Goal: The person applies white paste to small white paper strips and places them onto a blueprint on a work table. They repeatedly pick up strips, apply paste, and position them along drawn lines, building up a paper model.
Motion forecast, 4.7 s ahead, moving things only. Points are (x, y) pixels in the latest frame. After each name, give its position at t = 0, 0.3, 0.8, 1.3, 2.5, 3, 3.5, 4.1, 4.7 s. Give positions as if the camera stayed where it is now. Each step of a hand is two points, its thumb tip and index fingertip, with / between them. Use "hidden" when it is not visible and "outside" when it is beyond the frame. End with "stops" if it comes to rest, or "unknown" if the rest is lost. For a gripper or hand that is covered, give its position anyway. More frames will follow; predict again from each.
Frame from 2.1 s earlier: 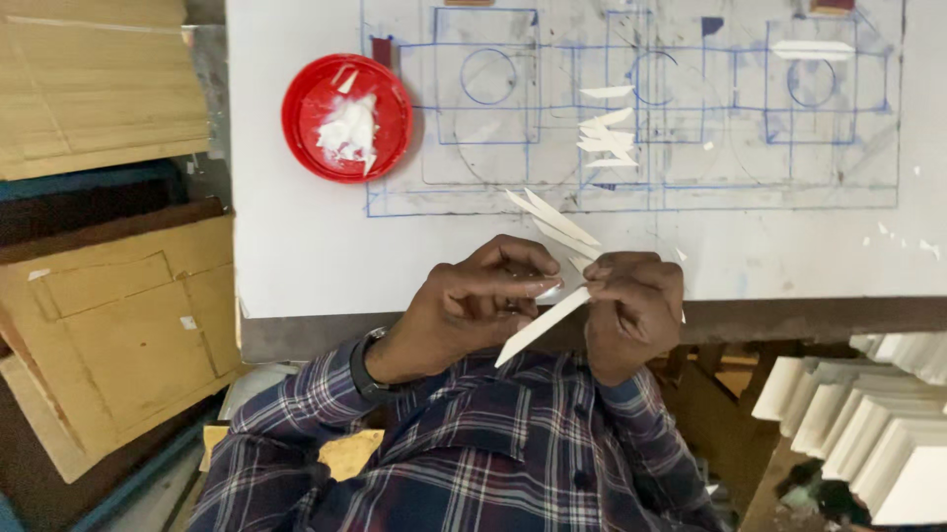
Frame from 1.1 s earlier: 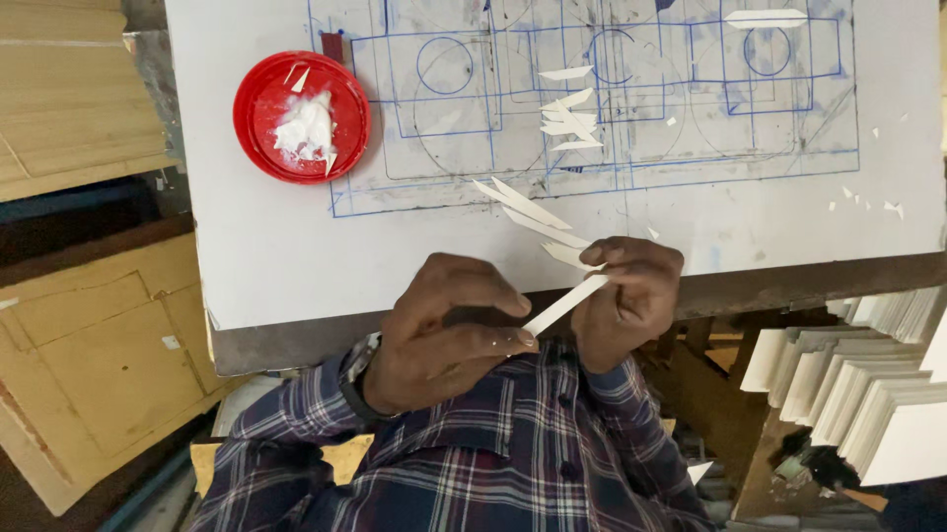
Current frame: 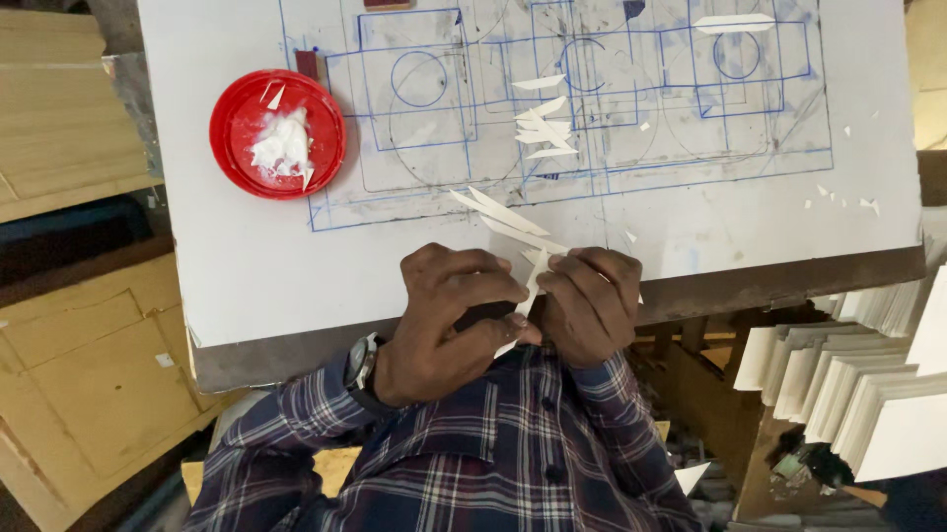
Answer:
white paper strip with tapered ends: (527, 303) (547, 285) (608, 196) (783, 55) (749, 67) (745, 67) (738, 72) (739, 71) (742, 62)
left hand: (540, 339)/(516, 333) (542, 343)/(514, 340) (571, 225)/(608, 148) (727, 70)/(755, 3) (723, 65)/(733, 13) (717, 70)/(730, 15) (711, 73)/(726, 15) (708, 72)/(727, 12) (718, 64)/(732, 8)
right hand: (543, 272)/(549, 268) (565, 256)/(569, 259) (631, 211)/(634, 190) (823, 63)/(836, 38) (771, 77)/(792, 67) (769, 80)/(790, 69) (762, 89)/(782, 78) (762, 88)/(782, 74) (767, 78)/(783, 64)

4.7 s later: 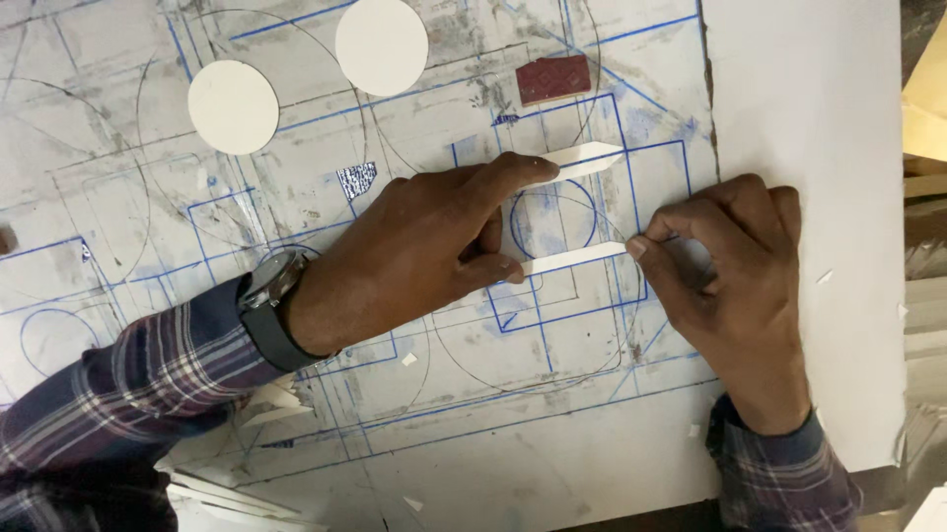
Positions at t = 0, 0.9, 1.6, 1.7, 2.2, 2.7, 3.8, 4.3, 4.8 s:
white paper strip with tapered ends: (574, 256) (573, 277) stops
left hand: (523, 276)/(550, 172) (484, 291)/(546, 198) outside outside outside outside outside outside outside
right hand: (641, 244)/(659, 241) (666, 233)/(687, 249) (446, 401)/(455, 388) (343, 483)/(326, 470) outside outside outside outside outside

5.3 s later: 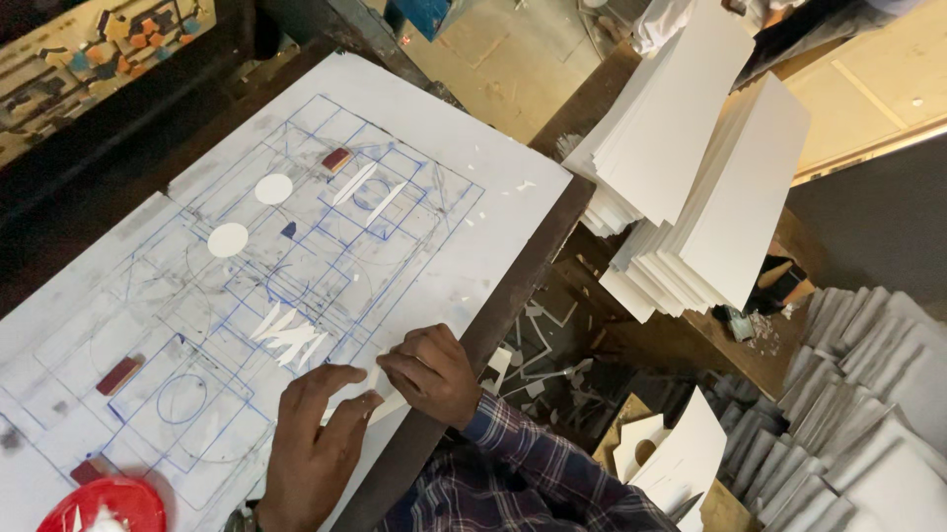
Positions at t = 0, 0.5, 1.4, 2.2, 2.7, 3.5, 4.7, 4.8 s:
white paper strip with tapered ends: (373, 378) (359, 314) (346, 274) (375, 264) (378, 264) (389, 271) stops
left hand: (369, 408)/(368, 394) (345, 367)/(324, 362) (312, 286)/(296, 250) (328, 266)/(300, 234) (330, 263)/(307, 235) (330, 269)/(305, 242) stops
right hand: (385, 363)/(381, 355) (378, 295)/(370, 287) (371, 242)/(356, 230) (379, 281)/(375, 229) (382, 280)/(375, 230) (396, 280)/(384, 244) stops

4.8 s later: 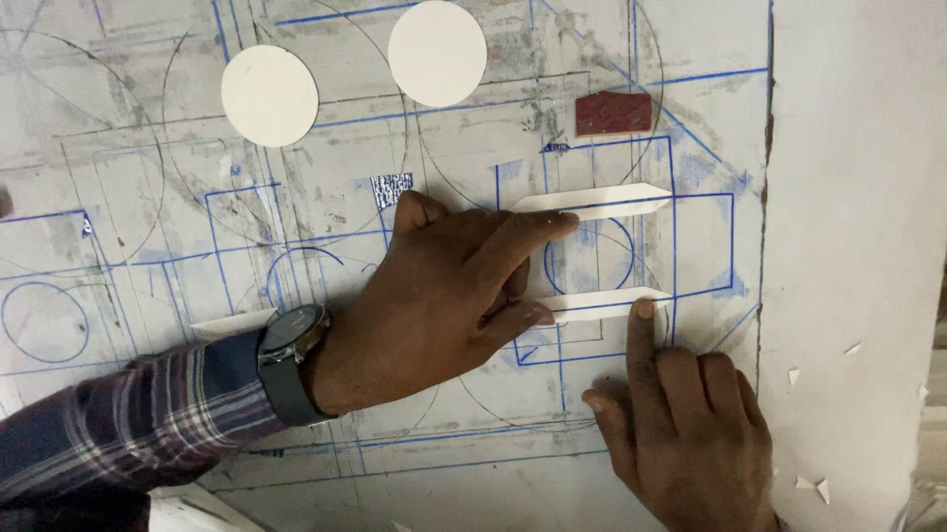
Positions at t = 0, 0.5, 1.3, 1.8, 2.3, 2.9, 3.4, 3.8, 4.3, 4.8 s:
white paper strip with tapered ends: (596, 313) (598, 311) (598, 308) (596, 307) (598, 308) (595, 305) (623, 336) stops
left hand: (547, 320)/(563, 230) (551, 328)/(575, 238) (550, 322)/(573, 239) (553, 329)/(576, 240) (547, 331)/(574, 242) (548, 329)/(575, 242) (526, 310)/(566, 246) (510, 330)/(553, 293) (307, 529)/(330, 495) outside
right hand: (589, 388)/(640, 314) (592, 386)/(644, 310) (590, 387)/(647, 308) (587, 386)/(649, 307) (596, 387)/(661, 308) (617, 378)/(660, 306) (724, 344)/(735, 275) (706, 320)/(725, 301) (672, 414)/(718, 397) (408, 526)/(420, 529)

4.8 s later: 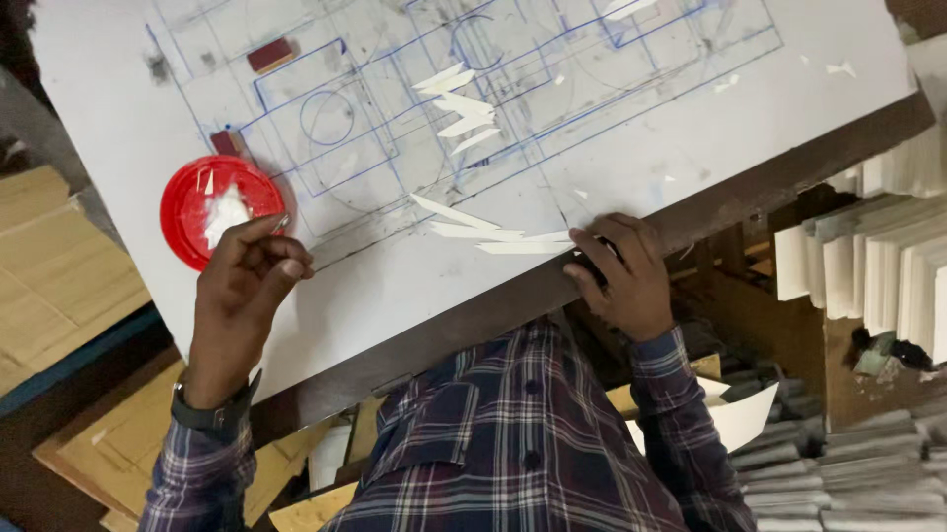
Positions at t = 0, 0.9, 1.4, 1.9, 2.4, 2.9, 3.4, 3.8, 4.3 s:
white paper strip with tapered ends: (545, 238) (559, 245) (540, 241) (531, 282) (477, 346) (522, 308) (560, 265) (545, 275) (544, 245)
left hand: (298, 267)/(282, 222) (262, 248)/(203, 195) (249, 253)/(213, 214) (268, 269)/(256, 228) (510, 347)/(496, 302) (497, 361)/(475, 335) (523, 299)/(496, 274) (534, 296)/(518, 273) (539, 312)/(539, 313)
right hand: (567, 262)/(576, 229) (597, 241)/(604, 231) (573, 239)/(582, 241) (567, 234)/(565, 241) (514, 265)/(527, 274) (555, 239)/(566, 251) (532, 262)/(547, 263) (556, 241)/(561, 242) (569, 231)/(563, 217)

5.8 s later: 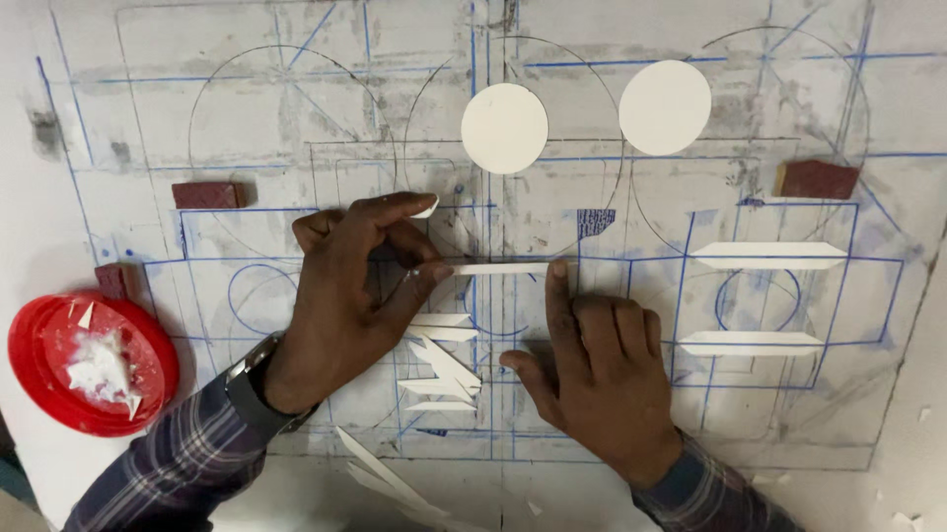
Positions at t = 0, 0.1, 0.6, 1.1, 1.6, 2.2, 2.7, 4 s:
white paper strip with tapered ends: (500, 269) (498, 273) (494, 267) (492, 264) (495, 269) (491, 269) (489, 271) (480, 270)
left hand: (438, 277)/(423, 206) (438, 277)/(425, 204) (431, 276)/(419, 205) (429, 271)/(417, 199) (428, 264)/(407, 187) (422, 257)/(407, 185) (416, 263)/(405, 187) (390, 254)/(356, 217)
right hand: (504, 357)/(557, 273) (504, 355)/(557, 271) (501, 352)/(553, 265) (511, 347)/(556, 265) (527, 349)/(565, 276) (521, 351)/(564, 279) (523, 353)/(564, 280) (531, 322)/(533, 304)

